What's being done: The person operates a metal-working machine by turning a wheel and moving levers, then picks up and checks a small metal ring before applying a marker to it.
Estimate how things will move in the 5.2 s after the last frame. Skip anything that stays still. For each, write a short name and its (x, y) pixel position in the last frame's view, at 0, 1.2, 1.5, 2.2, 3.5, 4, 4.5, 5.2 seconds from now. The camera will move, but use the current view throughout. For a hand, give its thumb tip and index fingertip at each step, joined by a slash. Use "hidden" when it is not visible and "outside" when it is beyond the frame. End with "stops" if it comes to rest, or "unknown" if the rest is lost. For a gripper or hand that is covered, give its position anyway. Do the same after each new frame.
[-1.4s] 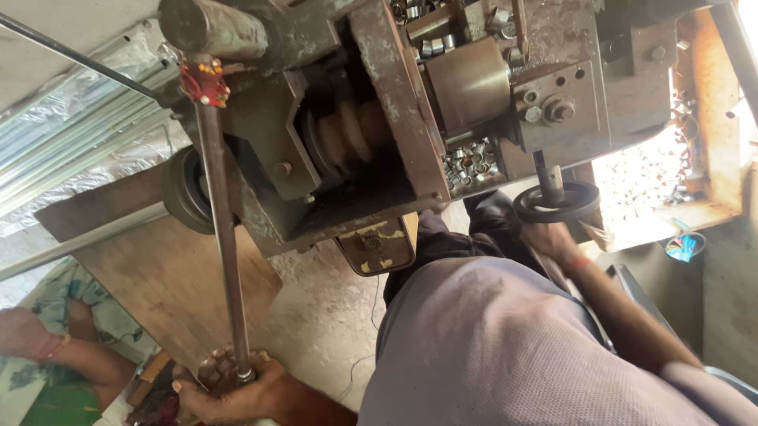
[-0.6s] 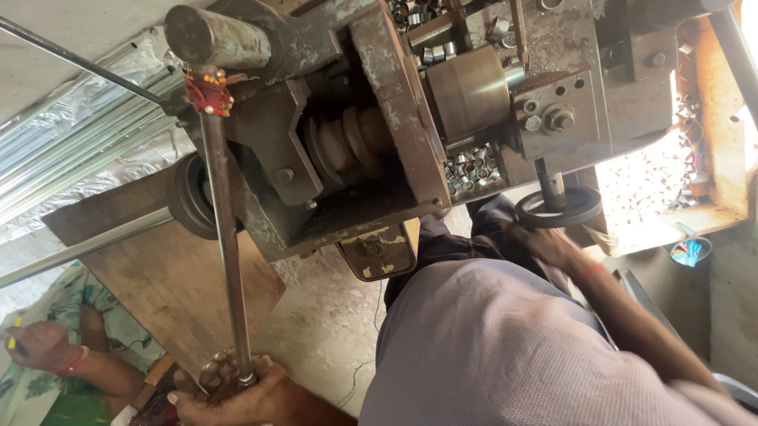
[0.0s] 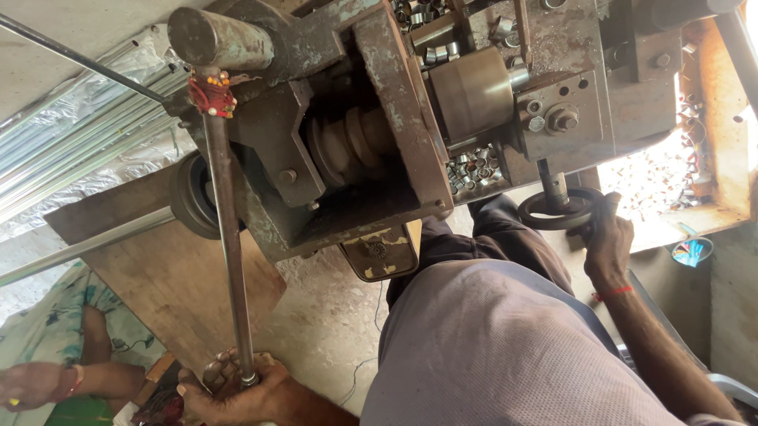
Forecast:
left hand: (180, 393)/(183, 367) (182, 396)/(188, 360) (230, 359)/(188, 385) (180, 391)/(184, 364) (186, 385)/(187, 367) (185, 398)/(195, 362) (180, 388)/(186, 365) (183, 389)/(185, 368)
right hand: (618, 199)/(578, 223) (546, 201)/(546, 208) (523, 228)/(520, 232) (541, 218)/(536, 209) (514, 225)/(517, 221) (542, 223)/(530, 215) (578, 218)/(572, 208) (632, 194)/(594, 228)

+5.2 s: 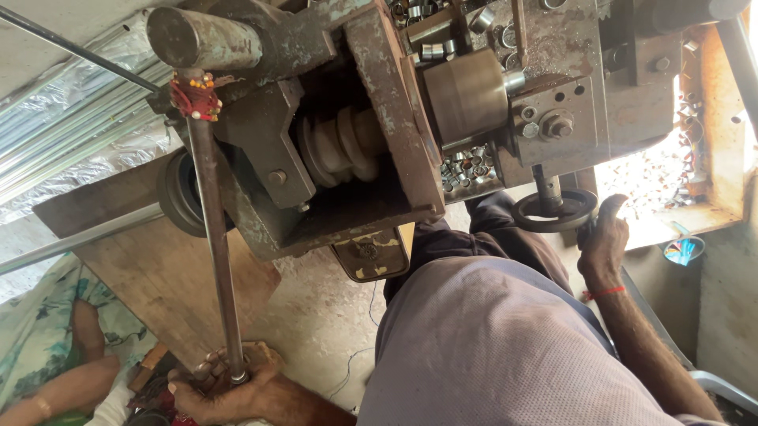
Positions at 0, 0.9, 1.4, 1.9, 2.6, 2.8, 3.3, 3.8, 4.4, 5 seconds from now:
right hand: (628, 196)/(589, 229) (522, 217)/(520, 221) (535, 223)/(525, 205) (585, 221)/(569, 214) (626, 192)/(594, 231) (629, 193)/(598, 229) (518, 221)/(517, 225) (546, 219)/(542, 221) (545, 213)/(537, 212) (632, 197)/(592, 226)

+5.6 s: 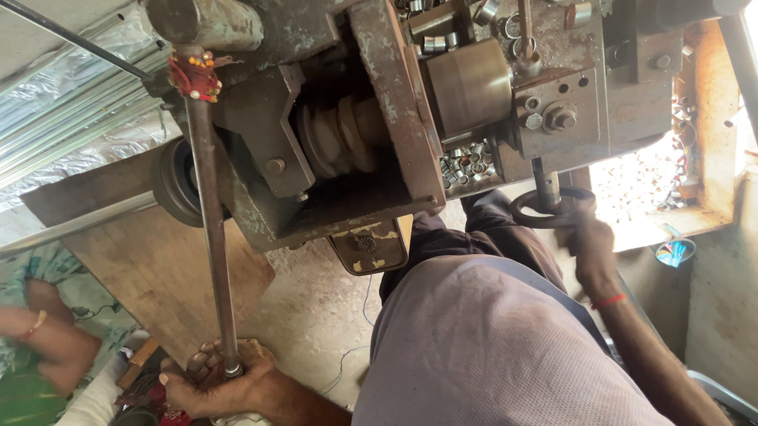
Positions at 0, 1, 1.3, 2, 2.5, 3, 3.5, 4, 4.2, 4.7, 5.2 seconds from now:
right hand: (585, 204)/(562, 230) (517, 223)/(517, 220) (526, 214)/(521, 214) (618, 193)/(589, 229) (602, 186)/(572, 216) (565, 223)/(550, 225) (516, 225)/(515, 213) (535, 222)/(527, 236) (607, 196)/(572, 217) (625, 185)/(579, 208) (510, 214)/(512, 204)

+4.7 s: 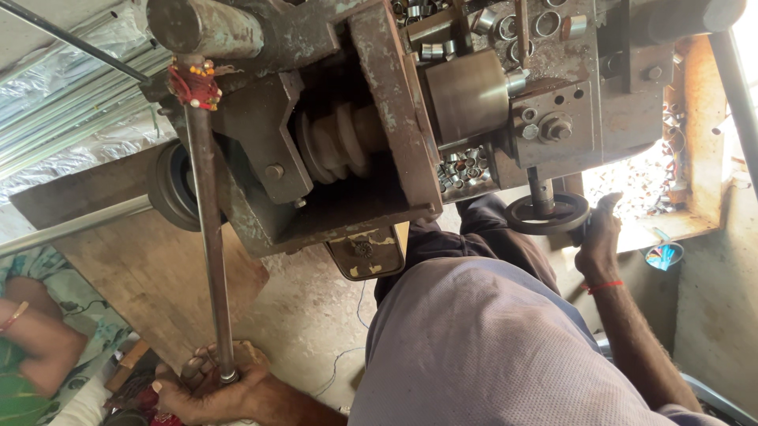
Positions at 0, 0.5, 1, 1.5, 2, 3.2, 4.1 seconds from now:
left hand: (159, 389)/(164, 365) (163, 377)/(175, 355) (162, 399)/(173, 361) (156, 389)/(167, 363) (157, 388)/(167, 363) (162, 391)/(174, 365) (155, 389)/(166, 362)
right hand: (622, 195)/(577, 218) (508, 222)/(511, 212) (537, 219)/(533, 212) (563, 215)/(555, 212) (612, 201)/(568, 210) (561, 233)/(545, 239) (513, 237)/(512, 231)

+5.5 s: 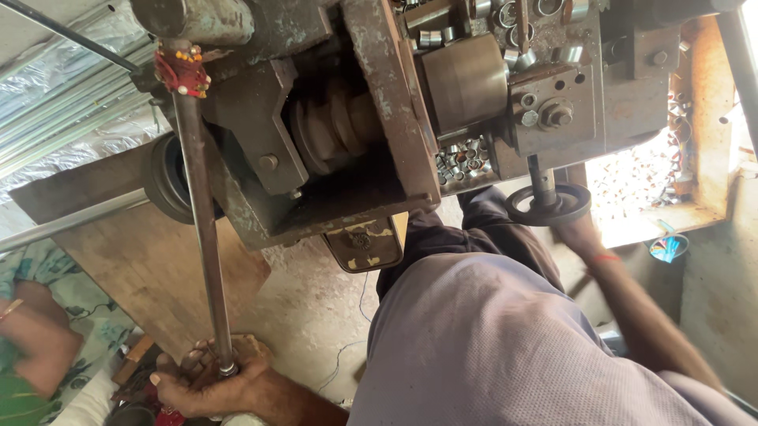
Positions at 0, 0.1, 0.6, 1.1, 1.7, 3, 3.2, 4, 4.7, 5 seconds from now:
left hand: (153, 380)/(169, 357) (155, 383)/(171, 358) (151, 385)/(161, 352) (153, 373)/(160, 349) (155, 373)/(161, 353) (198, 333)/(144, 374) (181, 343)/(150, 360) (149, 371)/(159, 347) (152, 382)/(162, 358) (184, 354)/(149, 368)
right hand: (539, 203)/(537, 202) (578, 220)/(570, 220) (519, 215)/(518, 205) (514, 227)/(512, 237) (618, 187)/(589, 221) (520, 211)/(522, 203) (522, 227)/(516, 210) (621, 192)/(582, 226) (508, 216)/(508, 224) (562, 225)/(546, 231)

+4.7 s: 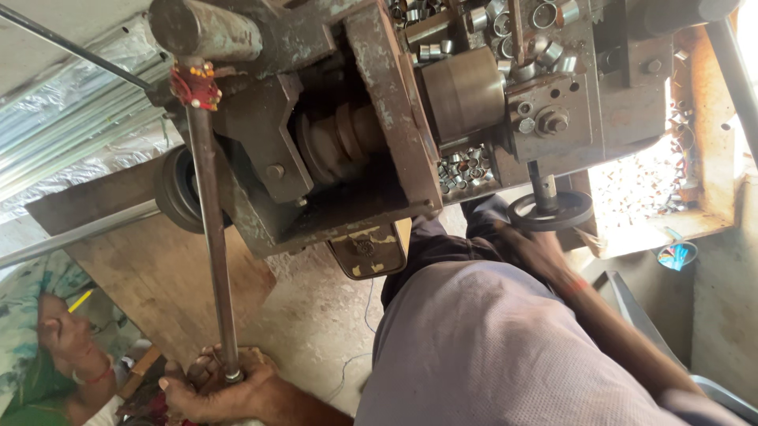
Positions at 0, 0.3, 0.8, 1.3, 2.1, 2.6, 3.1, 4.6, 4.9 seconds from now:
left hand: (162, 389)/(171, 365) (196, 360)/(160, 374) (159, 380)/(170, 356) (154, 383)/(167, 355) (157, 379)/(168, 353) (157, 377)/(185, 359) (174, 384)/(189, 352) (160, 366)/(181, 350) (199, 342)/(161, 375)
right hand: (513, 224)/(513, 232) (567, 234)/(550, 240) (508, 230)/(509, 224) (550, 220)/(537, 234) (621, 190)/(569, 202) (540, 209)/(535, 208) (548, 216)/(545, 206) (623, 185)/(584, 218) (509, 225)/(507, 231)

